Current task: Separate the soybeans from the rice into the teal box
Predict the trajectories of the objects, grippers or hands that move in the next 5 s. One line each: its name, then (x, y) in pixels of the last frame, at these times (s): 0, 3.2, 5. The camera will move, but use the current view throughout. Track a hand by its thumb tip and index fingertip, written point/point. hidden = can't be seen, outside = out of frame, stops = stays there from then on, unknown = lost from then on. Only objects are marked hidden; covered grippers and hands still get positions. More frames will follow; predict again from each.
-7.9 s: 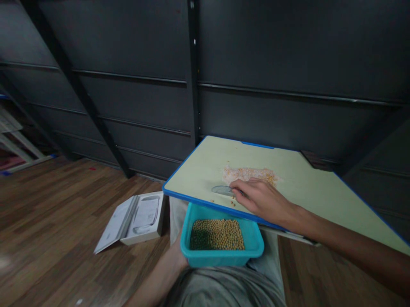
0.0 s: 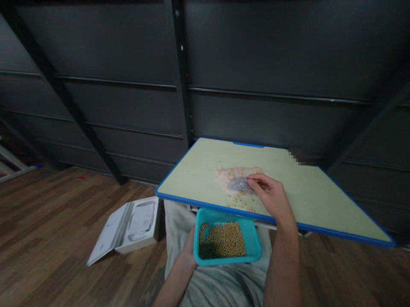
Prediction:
clear plastic protractor: (240, 184) (254, 190) (263, 161)
right hand: (249, 181)/(245, 181) (264, 188)/(264, 189) (269, 160)/(269, 160)

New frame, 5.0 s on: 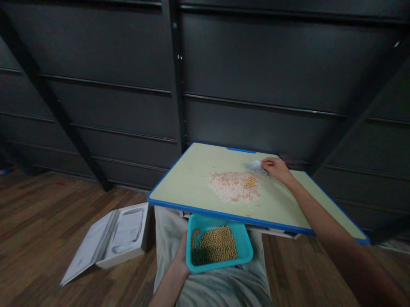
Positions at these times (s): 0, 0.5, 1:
clear plastic protractor: (256, 167) (248, 170) (243, 169)
right hand: (261, 166)/(261, 166) (255, 171)/(253, 170) (249, 171)/(249, 169)

